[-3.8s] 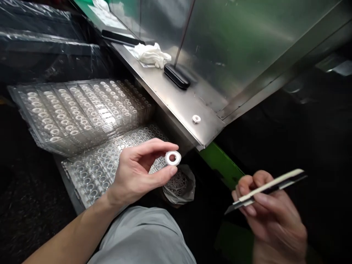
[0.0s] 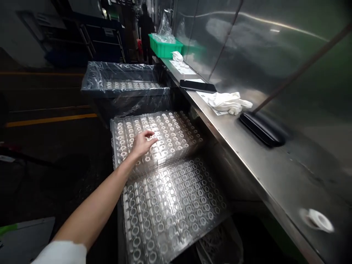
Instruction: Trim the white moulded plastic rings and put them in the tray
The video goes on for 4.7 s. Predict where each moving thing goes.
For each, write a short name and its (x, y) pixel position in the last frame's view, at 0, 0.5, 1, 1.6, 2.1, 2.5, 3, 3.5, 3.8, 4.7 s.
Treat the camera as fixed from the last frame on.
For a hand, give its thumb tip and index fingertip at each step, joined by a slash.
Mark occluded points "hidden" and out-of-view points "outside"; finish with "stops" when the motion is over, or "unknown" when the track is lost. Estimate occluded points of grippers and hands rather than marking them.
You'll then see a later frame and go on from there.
white plastic ring: (320, 220) (320, 220) (320, 220) outside hidden outside outside outside hidden outside
left hand: (158, 139)/(155, 135) (182, 132)/(181, 130) (216, 149)/(210, 141) outside unknown

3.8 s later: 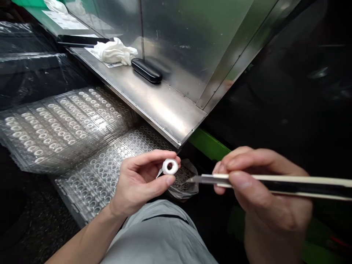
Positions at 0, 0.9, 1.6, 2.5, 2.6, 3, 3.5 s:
white plastic ring: (170, 166) (168, 171) (189, 166) (228, 184) (221, 179) (203, 173) (193, 169)
cream and black utility knife: (272, 184) (260, 184) (242, 172) outside outside (308, 222) (272, 213)
left hand: (176, 177)/(175, 155) (171, 181)/(176, 162) (190, 175)/(197, 160) (225, 191)/(235, 179) (221, 188)/(229, 177) (203, 177)/(208, 173) (195, 172)/(196, 167)
right hand: (225, 172)/(223, 170) (195, 171)/(197, 177) (232, 161)/(231, 165) (310, 212)/(318, 217) (302, 201)/(307, 206) (241, 186)/(245, 185) (223, 181)/(223, 178)

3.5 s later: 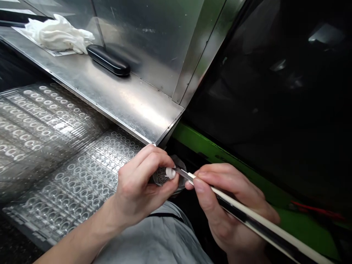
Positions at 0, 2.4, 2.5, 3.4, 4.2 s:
cream and black utility knife: (245, 216) (153, 101) stops
pair of clear plastic rings: hidden hidden hidden (102, 194) (120, 195)
left hand: (174, 174)/(172, 170) (83, 173)/(83, 170) (89, 198)/(91, 195) (108, 196)/(105, 191) (120, 195)/(120, 193)

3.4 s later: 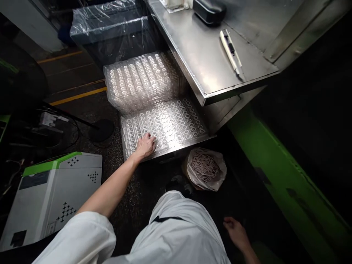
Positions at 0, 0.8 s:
pair of clear plastic rings: (153, 139) (160, 140)
right hand: (224, 222)/(222, 221) (203, 199)/(202, 197)

